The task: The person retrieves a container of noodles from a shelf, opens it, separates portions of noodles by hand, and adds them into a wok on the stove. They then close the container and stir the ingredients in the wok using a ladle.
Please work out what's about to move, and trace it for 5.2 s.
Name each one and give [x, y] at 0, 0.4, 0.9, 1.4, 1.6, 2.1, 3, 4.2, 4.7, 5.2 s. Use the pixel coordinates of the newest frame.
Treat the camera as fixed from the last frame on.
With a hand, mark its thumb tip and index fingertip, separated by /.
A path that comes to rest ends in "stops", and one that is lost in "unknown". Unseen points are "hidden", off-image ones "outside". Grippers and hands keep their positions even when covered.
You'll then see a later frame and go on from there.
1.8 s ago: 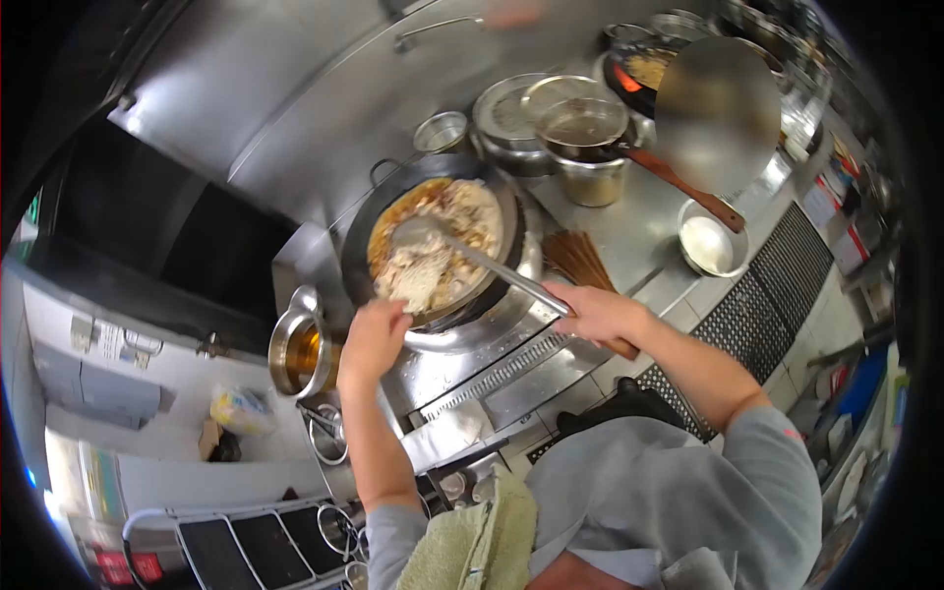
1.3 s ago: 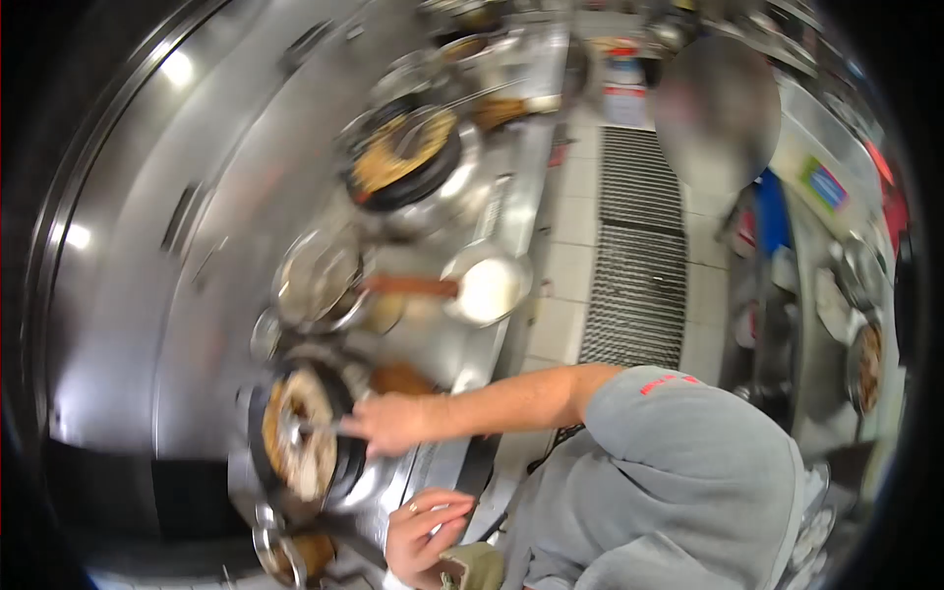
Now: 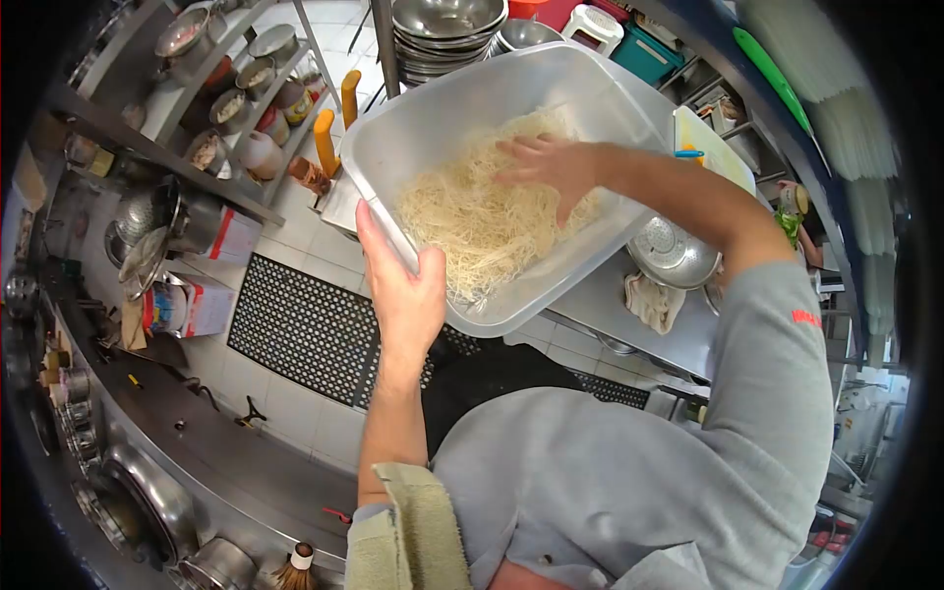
translucent plastic noodle tub: [506, 184] [488, 183] [509, 189] [498, 189] [502, 190] [509, 188] [507, 190] [535, 231] stops
handful of thin white noodles: hidden hidden hidden hidden hidden [552, 155] [574, 106] [676, 339] outside outside
left hand: [426, 247]/[365, 203] [427, 256]/[363, 205] [421, 255]/[360, 211] [422, 256]/[362, 209] [421, 255]/[361, 208] [417, 254]/[358, 203] [420, 249]/[337, 216] [592, 482]/[573, 427] outside outside
right hand: [571, 218]/[497, 175] [542, 209]/[486, 182] [565, 174]/[516, 149] [554, 193]/[498, 174] [561, 180]/[513, 171] [578, 165]/[541, 121] [562, 102]/[546, 101] [665, 319]/[590, 316] outside outside

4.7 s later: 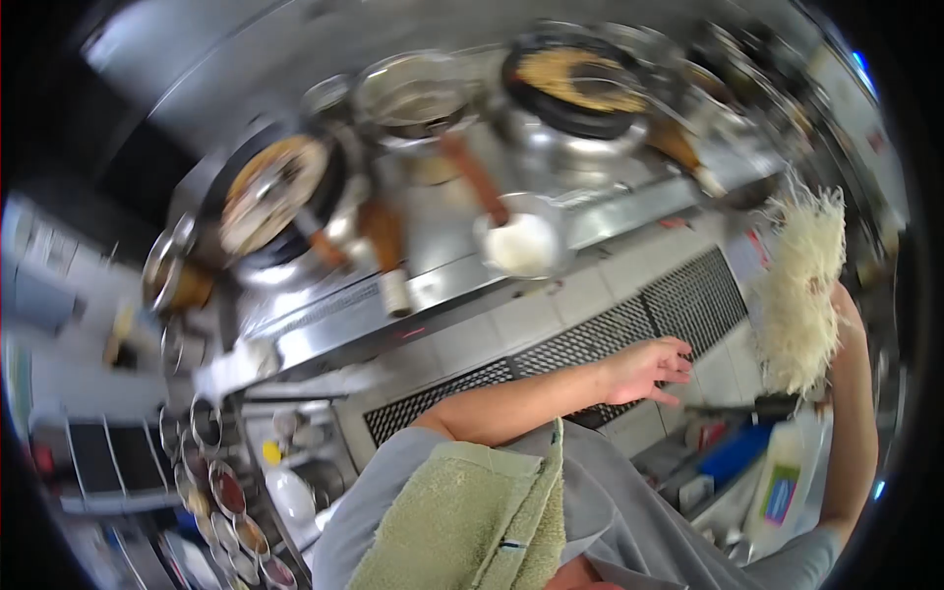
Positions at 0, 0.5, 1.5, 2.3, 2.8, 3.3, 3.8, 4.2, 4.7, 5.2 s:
long steel ladle with wooden handle: [302, 221] [261, 224] [191, 262] [232, 195] [253, 212] [261, 216] [288, 222] hidden hidden hidden
handful of thin white noodles: [799, 288] [343, 115] [250, 187] [194, 203] [194, 203] hidden hidden hidden hidden hidden
left hand: [677, 350]/[688, 352] [316, 244]/[327, 250] [244, 346]/[241, 345] [295, 290]/[298, 271] [236, 258]/[229, 245] [288, 306]/[288, 291] [395, 358]/[395, 343] [623, 388]/[626, 373] [802, 410]/[813, 411] [813, 429]/[822, 430]
right hand: [810, 284]/[796, 271] [353, 86]/[352, 98] [225, 147]/[242, 126] [256, 232]/[268, 199] [281, 251]/[287, 220] [284, 252]/[285, 216] [300, 268]/[288, 235] [746, 355]/[755, 321] [799, 493]/[807, 487] [782, 478]/[795, 462]

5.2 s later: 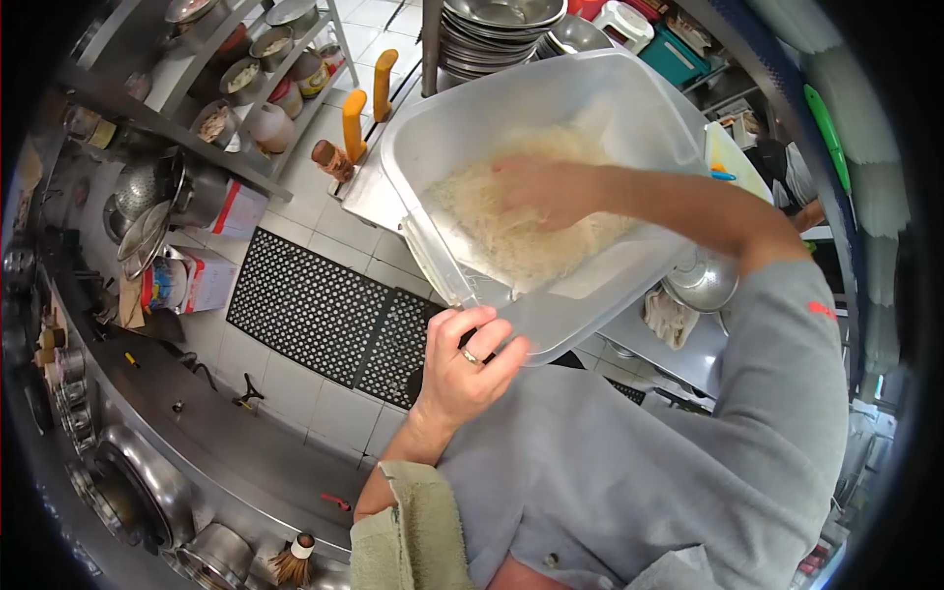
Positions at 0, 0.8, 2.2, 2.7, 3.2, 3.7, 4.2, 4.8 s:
right hand: [544, 229]/[503, 207] [589, 193]/[549, 163] [618, 178]/[560, 141] [642, 169]/[585, 133] [599, 214]/[541, 157] [582, 174]/[544, 133] [632, 187]/[581, 128] [575, 221]/[522, 171]

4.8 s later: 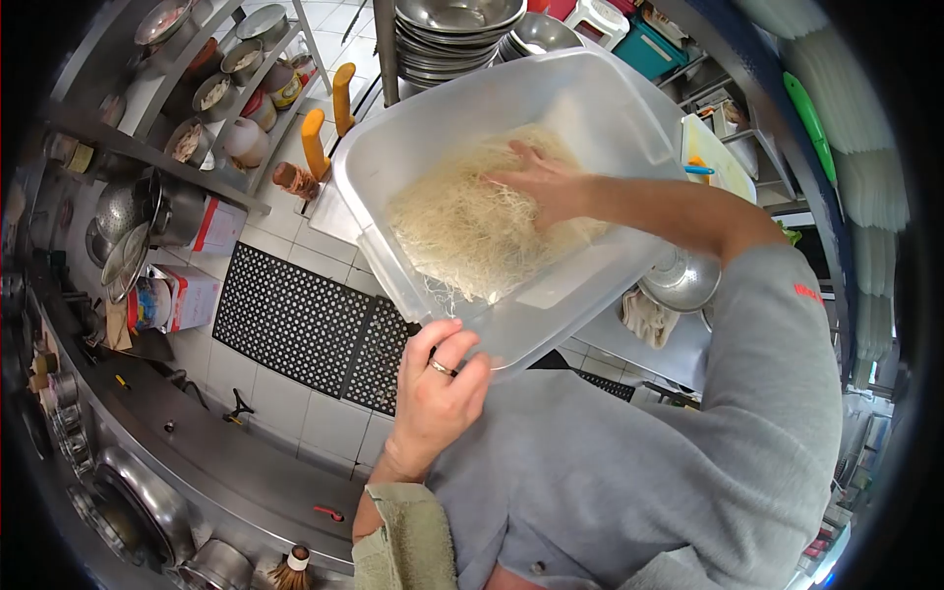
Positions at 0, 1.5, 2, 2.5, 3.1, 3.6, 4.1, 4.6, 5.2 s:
handful of thin white noodles: hidden [548, 73] outside outside outside outside outside outside outside
left hand: [485, 370]/[483, 366] [585, 515]/[576, 515] outside outside outside outside outside outside outside
right hand: [543, 227]/[485, 179] [677, 214]/[605, 121] outside outside outside outside outside outside outside

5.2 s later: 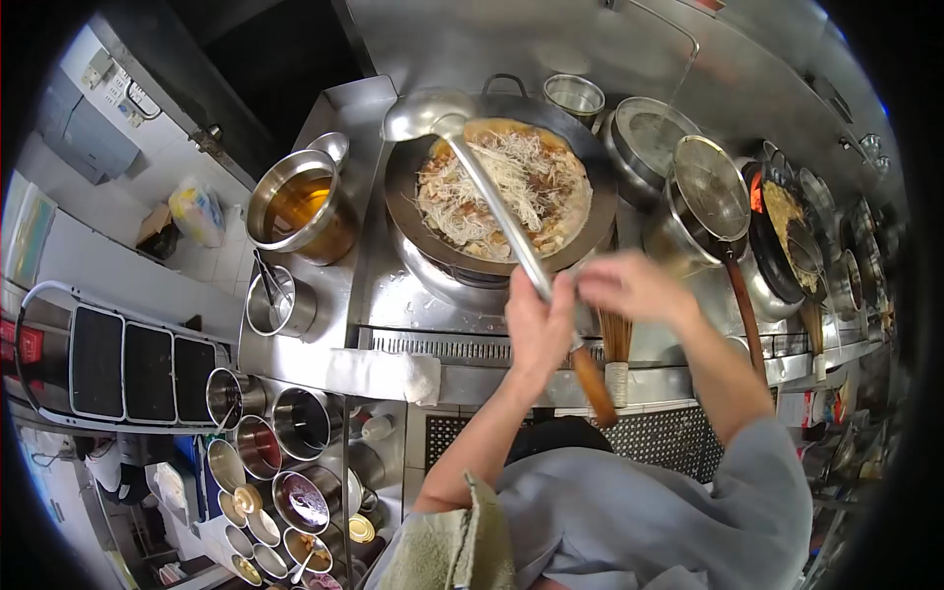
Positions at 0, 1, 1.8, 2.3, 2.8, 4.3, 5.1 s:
long steel ladle with wooden handle: [513, 236] [568, 265] [598, 294] stops
left hand: [564, 277]/[546, 275] [531, 345]/[538, 338] [673, 478]/[680, 470] [774, 555]/[775, 555] [788, 579]/[793, 582] [785, 579]/[791, 577] unknown
right hand: [589, 288]/[585, 280] [590, 347]/[595, 293] [722, 500]/[737, 463] unknown

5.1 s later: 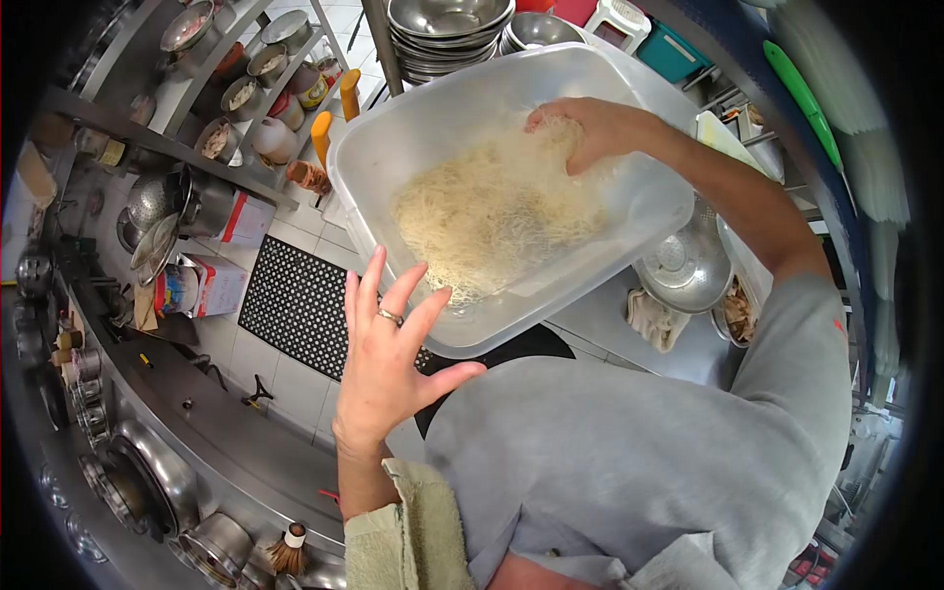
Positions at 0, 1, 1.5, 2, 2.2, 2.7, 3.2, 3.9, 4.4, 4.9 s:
translucent plastic noodle tub: [509, 199] [500, 199] [494, 202] [499, 202] [499, 202] [579, 296] [653, 438] [653, 438] hidden hidden
handful of thin white noodles: hidden hidden hidden [524, 178] [556, 154] [553, 143] [611, 452] outside outside outside
left hand: [466, 361]/[441, 301] [443, 302]/[440, 297] [440, 302]/[438, 299] [440, 304]/[438, 302] [446, 314]/[436, 292] [504, 435]/[490, 418] [522, 429]/[574, 315] outside outside outside
right hand: [575, 171]/[534, 132] [558, 214]/[491, 174] [532, 224]/[472, 205] [554, 184]/[510, 163] [588, 164]/[539, 128] [576, 160]/[534, 111] [647, 460]/[563, 439] outside outside outside

